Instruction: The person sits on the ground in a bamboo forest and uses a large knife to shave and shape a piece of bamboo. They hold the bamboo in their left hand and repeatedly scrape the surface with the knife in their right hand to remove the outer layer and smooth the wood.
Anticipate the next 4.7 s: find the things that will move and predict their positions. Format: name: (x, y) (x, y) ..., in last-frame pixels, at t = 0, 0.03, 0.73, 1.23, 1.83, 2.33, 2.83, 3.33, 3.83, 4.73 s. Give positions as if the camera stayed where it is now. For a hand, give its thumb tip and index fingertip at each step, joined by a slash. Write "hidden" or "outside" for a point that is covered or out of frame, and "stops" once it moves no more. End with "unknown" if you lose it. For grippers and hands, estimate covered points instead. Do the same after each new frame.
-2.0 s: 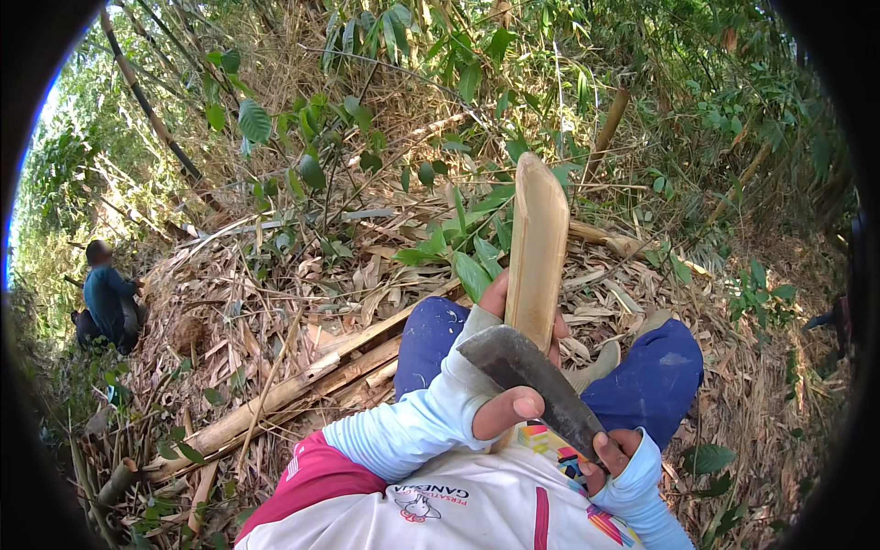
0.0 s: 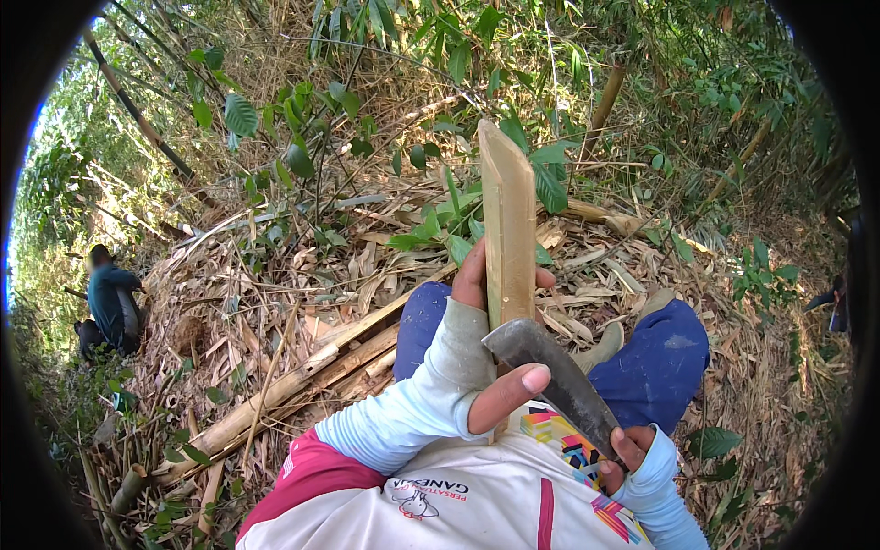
carved bamboo scoop: (510, 282) (510, 281) (526, 283) (532, 266) (526, 270) (536, 250) (563, 255) (482, 271) (462, 286) (494, 298)
large knife with orange handle: (571, 395) (571, 394) (574, 383) (564, 367) (568, 370) (568, 352) (559, 323) (545, 364) (550, 382) (556, 339)
left hand: (542, 376)/(486, 234) (541, 376)/(486, 233) (548, 367)/(501, 244) (547, 380)/(526, 280) (543, 375)/(506, 256) (558, 379)/(519, 268) (563, 381)/(541, 284) (521, 378)/(472, 249) (496, 366)/(451, 222) (526, 357)/(487, 254)
right hand: (603, 462)/(614, 428) (602, 462)/(614, 429) (602, 459)/(613, 424) (590, 452)/(606, 418) (590, 452)/(605, 419) (586, 448)/(606, 407) (575, 428)/(598, 382) (570, 446)/(583, 412) (585, 455)/(593, 424) (579, 447)/(596, 402)

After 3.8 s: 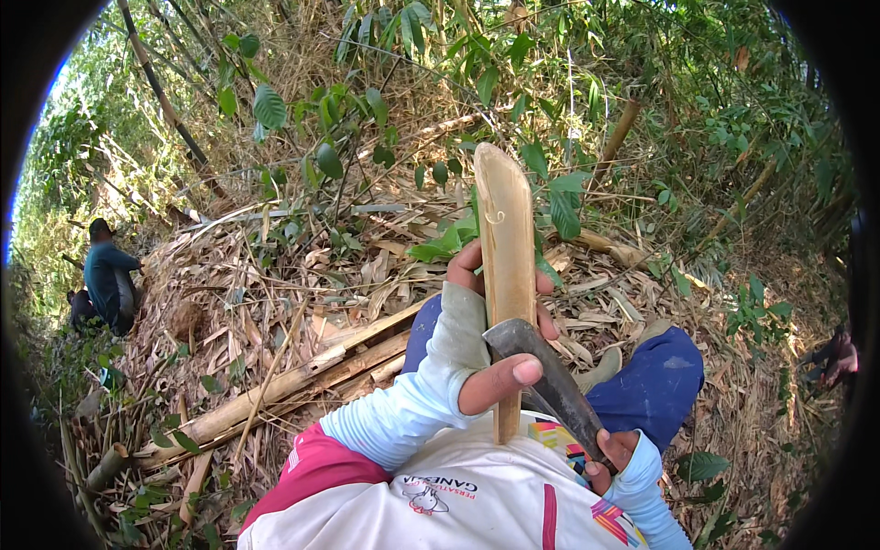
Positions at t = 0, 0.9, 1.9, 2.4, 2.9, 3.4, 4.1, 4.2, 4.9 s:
carved bamboo scoop: (510, 291) (532, 306) (551, 268) (575, 304) (548, 297) (581, 310) (582, 312) (581, 312) (591, 314)
large knife with orange handle: (561, 393) (572, 352) (585, 363) (661, 311) (575, 380) (554, 386) (528, 388) (527, 389) (546, 371)
left hand: (542, 362)/(497, 235) (559, 359)/(526, 267) (583, 400)/(521, 268) (597, 414)/(551, 280) (586, 412)/(533, 255) (594, 439)/(566, 271) (593, 437)/(571, 276) (596, 435)/(572, 282) (614, 422)/(575, 303)
right hand: (588, 463)/(600, 433) (586, 454)/(606, 410) (601, 456)/(619, 417) (634, 424)/(660, 377) (596, 457)/(614, 423) (624, 432)/(646, 378) (609, 430)/(622, 368) (610, 430)/(620, 369) (629, 413)/(642, 356)

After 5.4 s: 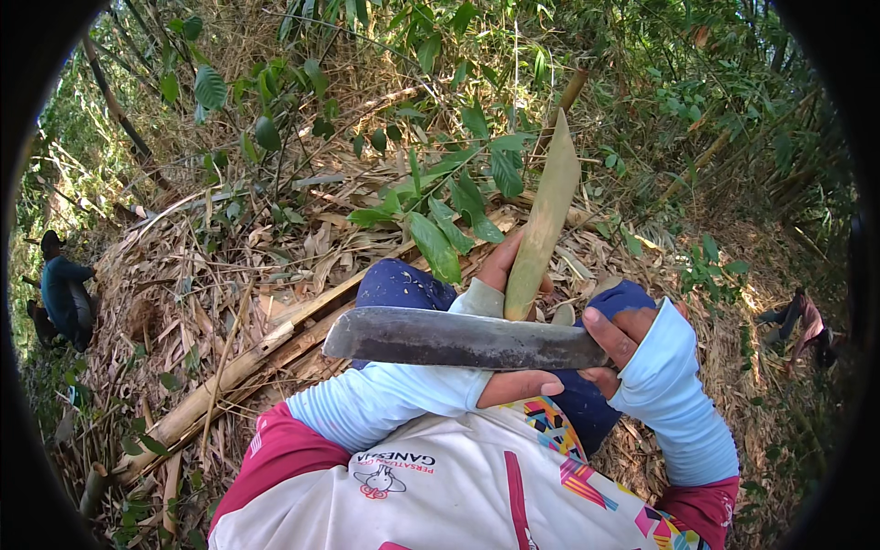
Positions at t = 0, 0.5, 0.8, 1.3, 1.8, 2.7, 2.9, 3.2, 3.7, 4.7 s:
carved bamboo scoop: (532, 258) (540, 260) (544, 259) (545, 259) (555, 257) (562, 287) (540, 264) (540, 257) (548, 263) (543, 225)
large knife with orange handle: (488, 342) (481, 349) (473, 350) (474, 344) (476, 338) (658, 91) (640, 120) (471, 328) (475, 339) (497, 255)
left hand: (558, 388)/(521, 231) (560, 393)/(537, 232) (558, 392)/(535, 235) (560, 385)/(535, 240) (573, 389)/(536, 250) (561, 397)/(557, 268) (555, 382)/(536, 255) (547, 407)/(521, 246) (546, 414)/(537, 262) (540, 382)/(542, 266)
right hand: (588, 374)/(587, 311) (579, 380)/(578, 316) (576, 378)/(571, 313) (579, 373)/(572, 311) (579, 370)/(579, 306) (697, 204)/(701, 161) (675, 269)/(682, 197) (574, 356)/(576, 305) (573, 359)/(568, 324) (609, 319)/(624, 262)

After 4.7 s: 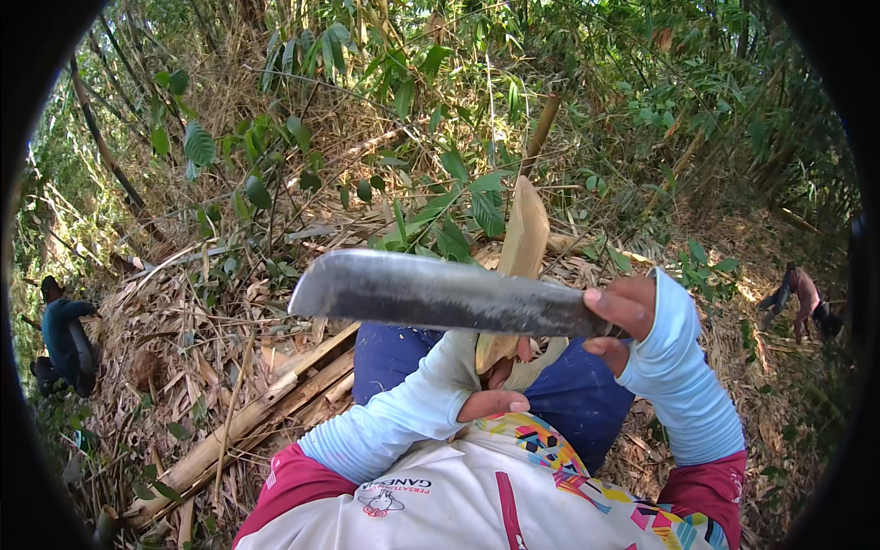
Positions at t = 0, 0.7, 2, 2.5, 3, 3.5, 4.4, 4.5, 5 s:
carved bamboo scoop: (517, 265) (513, 307) (509, 310) (510, 307) (502, 306) (507, 303) (504, 306) (503, 306) (516, 291)
large knife with orange handle: (474, 300) (453, 370) (453, 373) (453, 365) (450, 363) (451, 350) (453, 355) (457, 361) (474, 326)
left hand: (528, 409)/(520, 303) (530, 414)/(510, 309) (526, 416)/(504, 314) (523, 408)/(511, 317) (522, 408)/(517, 337) (524, 410)/(517, 331) (525, 407)/(514, 327) (524, 406)/(519, 335) (530, 407)/(523, 329)
right hand: (586, 345)/(590, 293) (541, 383)/(572, 355) (540, 390)/(565, 358) (553, 384)/(528, 350) (549, 386)/(525, 347) (551, 383)/(536, 339) (556, 384)/(538, 343) (556, 382)/(537, 342) (571, 368)/(560, 322)

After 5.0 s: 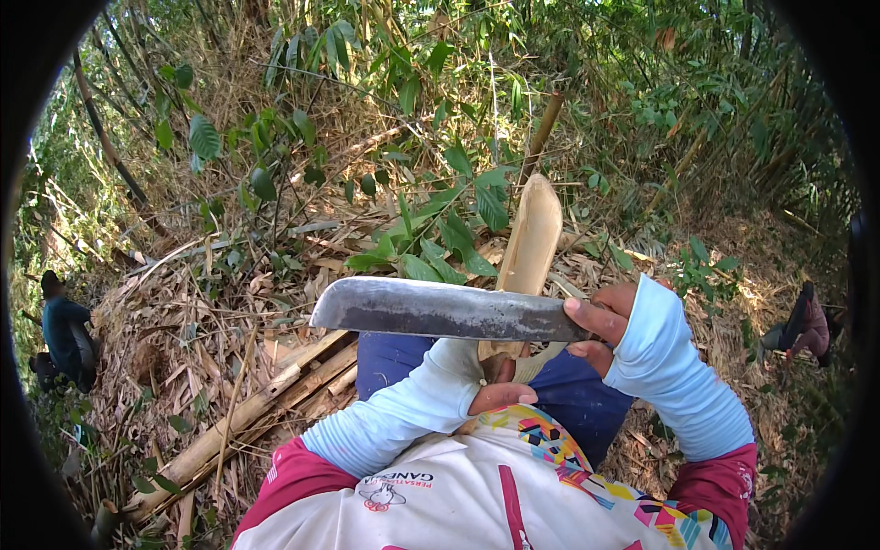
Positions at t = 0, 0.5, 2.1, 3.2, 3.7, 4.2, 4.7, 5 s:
carved bamboo scoop: (520, 279) (512, 320) (441, 292) (362, 238) (401, 250) (371, 286) (333, 300) (369, 293)
large knife with orange handle: (478, 313) (498, 279) (637, 191) (553, 269) (572, 272) (619, 297) (608, 296) (610, 278)
left hand: (535, 395)/(527, 316) (539, 400)/(529, 325) (482, 340)/(451, 254) (361, 182)/(374, 175) (419, 197)/(418, 178) (355, 230)/(354, 205) (290, 252)/(307, 246) (339, 249)/(342, 235)
right hand: (574, 356)/(564, 309) (589, 331)/(590, 281) (653, 230)/(638, 222) (534, 296)/(549, 281) (546, 302)/(556, 286) (603, 308)/(610, 296) (594, 313)/(602, 297) (588, 315)/(597, 290)

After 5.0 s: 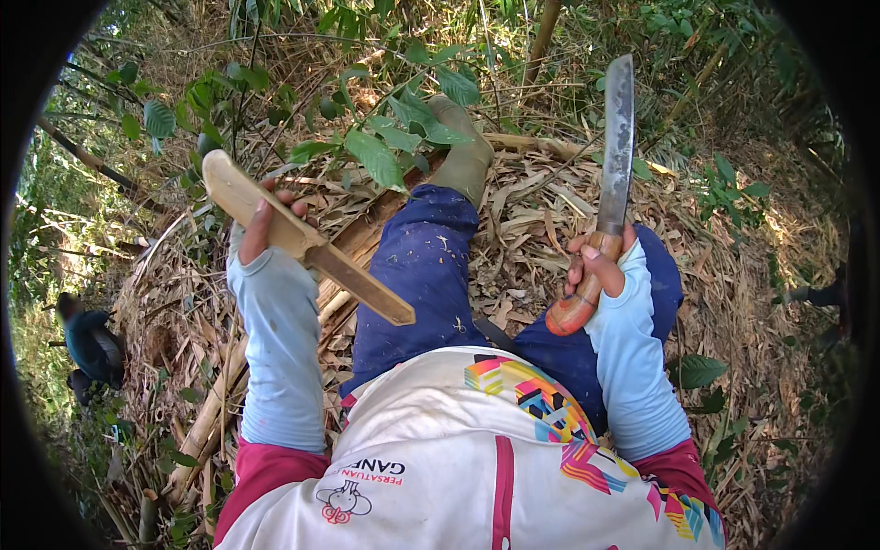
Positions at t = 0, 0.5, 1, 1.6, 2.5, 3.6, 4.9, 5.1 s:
carved bamboo scoop: (305, 242) (484, 196) (649, 230) (627, 224) (605, 227) (344, 177) (247, 229) (265, 211)
large knife with orange handle: (613, 199) (523, 243) (639, 178) (615, 177) (591, 170) (513, 194) (472, 79) (357, 35)
left hand: (257, 203)/(269, 183) (479, 137)/(487, 134) (384, 271)/(384, 241) (401, 200)/(382, 195) (398, 326)/(412, 297) (344, 178)/(360, 180) (257, 270)/(264, 214) (280, 287)/(295, 219)
right hand: (582, 249)/(598, 213) (483, 294)/(511, 227) (620, 239)/(625, 228) (602, 235)/(607, 225) (585, 249)/(598, 219) (496, 274)/(524, 221) (463, 202)/(496, 123) (341, 163)/(398, 60)

